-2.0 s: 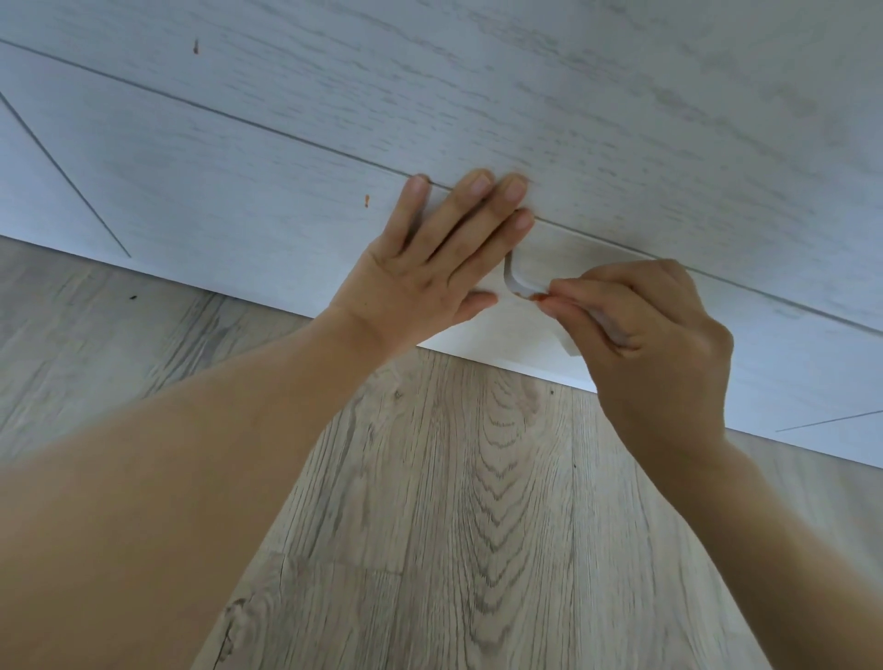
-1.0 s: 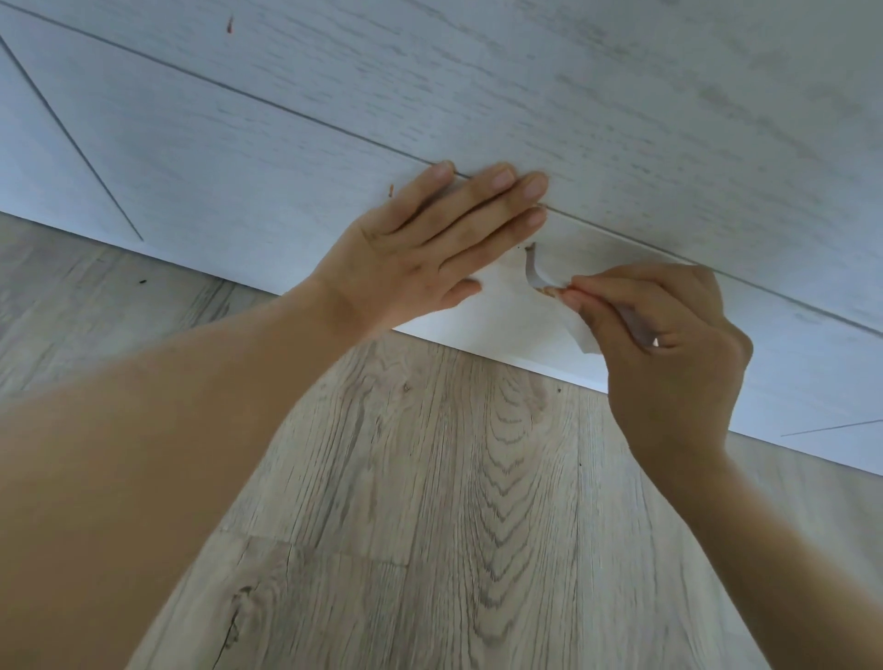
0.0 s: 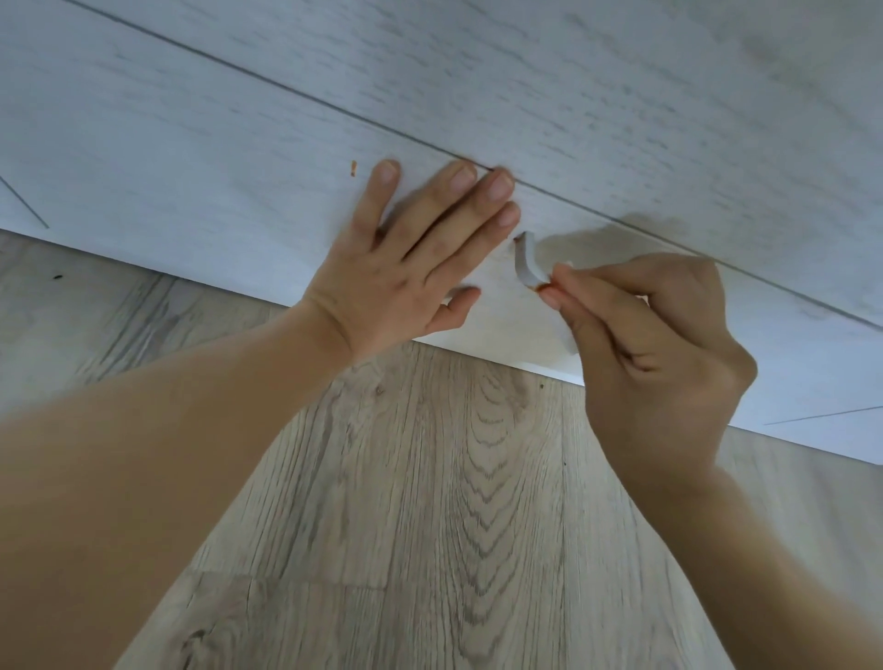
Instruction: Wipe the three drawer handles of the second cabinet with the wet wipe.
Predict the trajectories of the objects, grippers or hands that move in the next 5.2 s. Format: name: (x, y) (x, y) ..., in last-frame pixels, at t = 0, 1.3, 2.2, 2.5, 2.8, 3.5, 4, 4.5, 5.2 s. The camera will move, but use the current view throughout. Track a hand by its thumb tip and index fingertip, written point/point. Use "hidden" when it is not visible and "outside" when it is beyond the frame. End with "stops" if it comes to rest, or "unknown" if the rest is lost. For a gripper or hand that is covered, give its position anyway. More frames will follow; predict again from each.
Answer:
white wet wipe with orange stain: (560, 309) (603, 295) (510, 251) (531, 262) (566, 281) (640, 318) (664, 330) (713, 347) (810, 260)
left hand: (476, 266)/(503, 184) (440, 283)/(456, 215) (436, 283)/(454, 215) (435, 284)/(454, 215) (435, 283)/(454, 214) (439, 278)/(475, 198) (459, 285)/(508, 203) (427, 299)/(506, 235) (462, 272)/(513, 163)
right hand: (563, 279)/(565, 267) (617, 253)/(628, 239) (535, 239)/(528, 258) (542, 273)/(535, 262) (570, 284)/(574, 266) (638, 306)/(643, 290) (667, 316)/(671, 293) (717, 326)/(721, 303) (831, 269)/(827, 241)

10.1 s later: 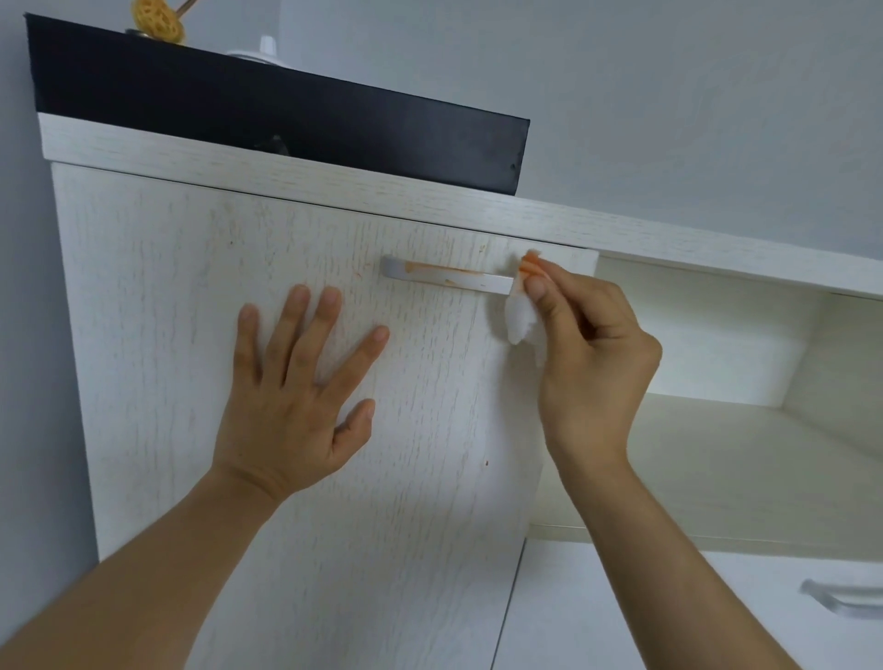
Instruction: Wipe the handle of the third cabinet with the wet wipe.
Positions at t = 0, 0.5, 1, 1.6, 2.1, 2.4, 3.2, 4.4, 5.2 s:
white wet wipe with orange stain: (523, 301) (515, 297) (477, 291) (487, 290) (475, 289) (471, 290) (461, 279) (454, 285) (425, 278)
right hand: (533, 282)/(534, 256) (534, 269)/(528, 252) (483, 279)/(488, 256) (487, 285)/(490, 258) (478, 276)/(479, 256) (493, 266)/(479, 249) (472, 276)/(472, 256) (456, 275)/(455, 258) (425, 273)/(419, 259)

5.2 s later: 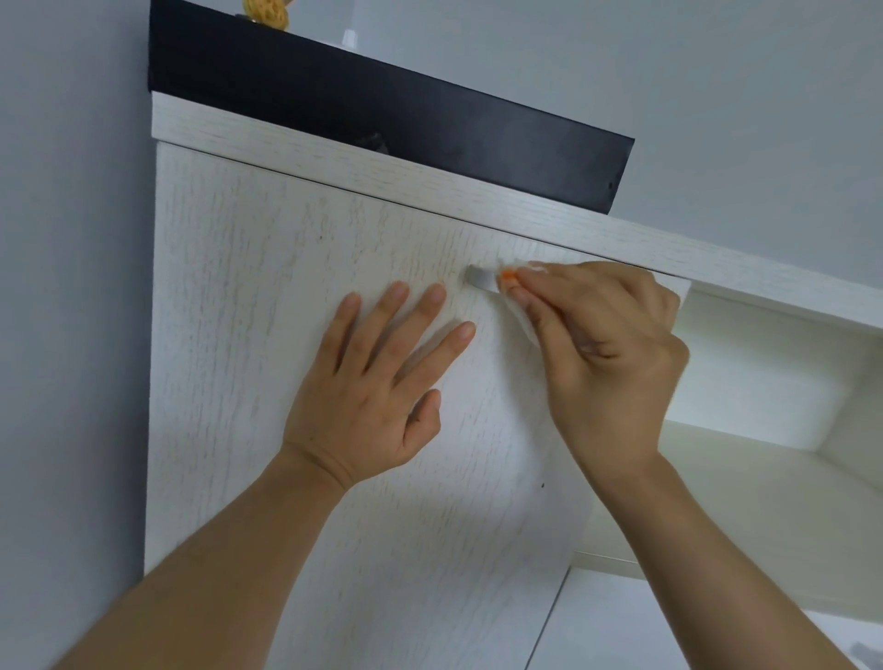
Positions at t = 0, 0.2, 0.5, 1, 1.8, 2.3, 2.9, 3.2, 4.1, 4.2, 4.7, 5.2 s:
white wet wipe with orange stain: (517, 293) (518, 290) (502, 283) (500, 281) (488, 282) (471, 277) (481, 276) (477, 272) (618, 336) (614, 338) (605, 331) (593, 135)
left hand: (431, 373)/(457, 306) (432, 375)/(458, 308) (430, 373)/(459, 308) (431, 374)/(455, 308) (394, 379)/(396, 308) (394, 379)/(399, 310) (393, 377)/(398, 308) (391, 377)/(399, 307) (391, 377)/(400, 313) (390, 377)/(400, 312) (392, 377)/(401, 315) (428, 337)/(458, 258)
right hand: (517, 288)/(514, 273) (520, 288)/(517, 270) (506, 286)/(502, 268) (506, 286)/(504, 268) (493, 287)/(493, 269) (479, 273)/(477, 262) (466, 262)/(467, 255) (475, 272)/(479, 258) (636, 293)/(637, 279) (634, 296)/(627, 280) (622, 281)/(623, 266) (583, 106)/(572, 145)

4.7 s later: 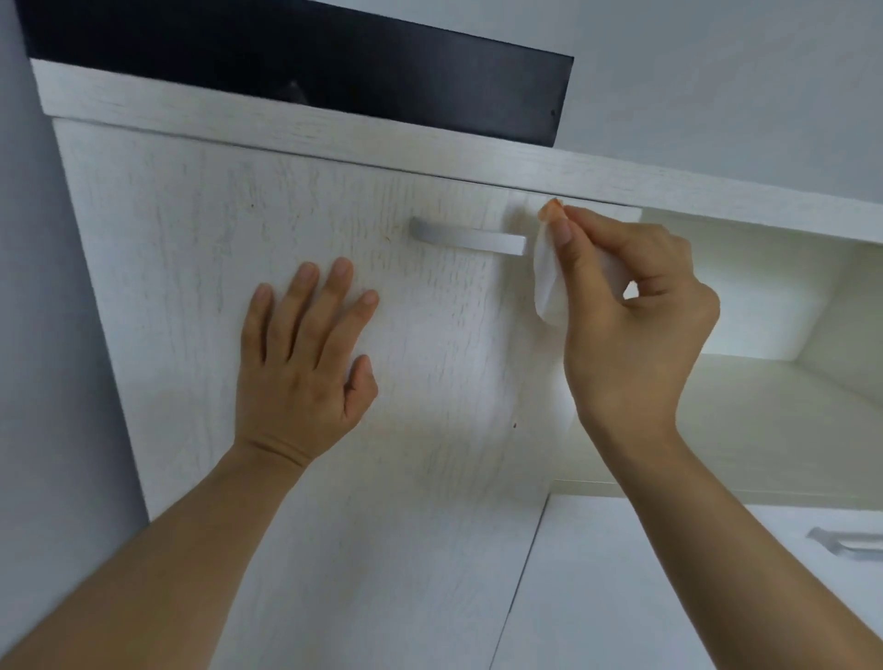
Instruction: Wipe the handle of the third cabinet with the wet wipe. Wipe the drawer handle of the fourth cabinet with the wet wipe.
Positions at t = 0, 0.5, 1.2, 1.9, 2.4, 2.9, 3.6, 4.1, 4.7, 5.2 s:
white wet wipe with orange stain: (550, 271) (517, 58) hidden hidden hidden hidden hidden hidden hidden hidden
left hand: (355, 339)/(354, 277) (361, 299)/(391, 212) unknown
right hand: (562, 217)/(564, 201) (502, 24)/(496, 72) unknown

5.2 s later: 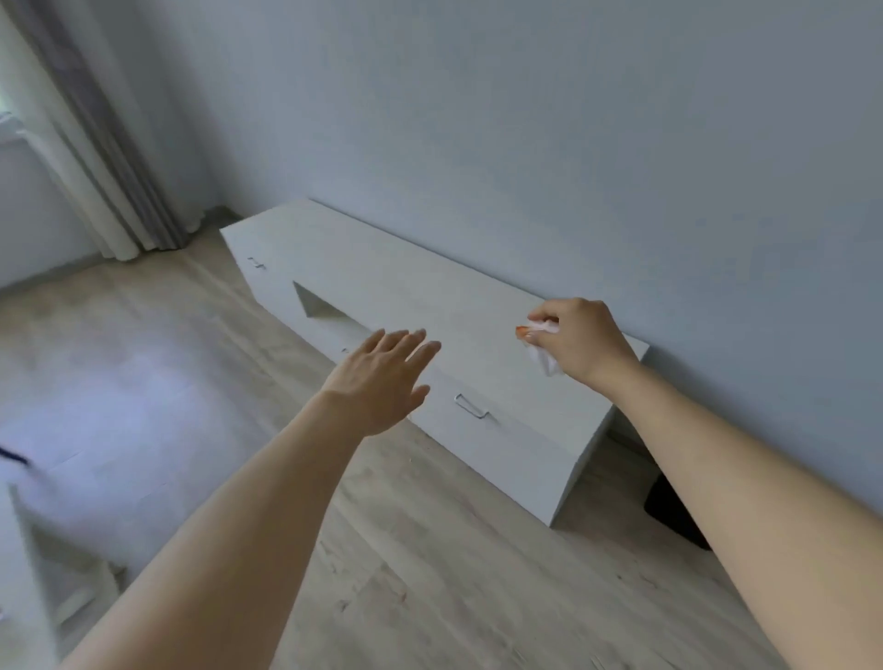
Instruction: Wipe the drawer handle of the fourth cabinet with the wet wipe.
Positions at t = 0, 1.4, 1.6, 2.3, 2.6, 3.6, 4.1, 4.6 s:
white wet wipe with orange stain: (541, 344) (480, 387) (477, 398) (479, 422) (486, 429) (477, 426) stops
left hand: (435, 378)/(442, 326) (455, 389)/(458, 373) (455, 391)/(456, 377) (459, 394)/(456, 381) stops
right hand: (519, 328)/(527, 322) (474, 375)/(481, 372) (473, 387)/(479, 383) (480, 413)/(480, 408) (489, 421)/(488, 417) (483, 420)/(480, 414) stops

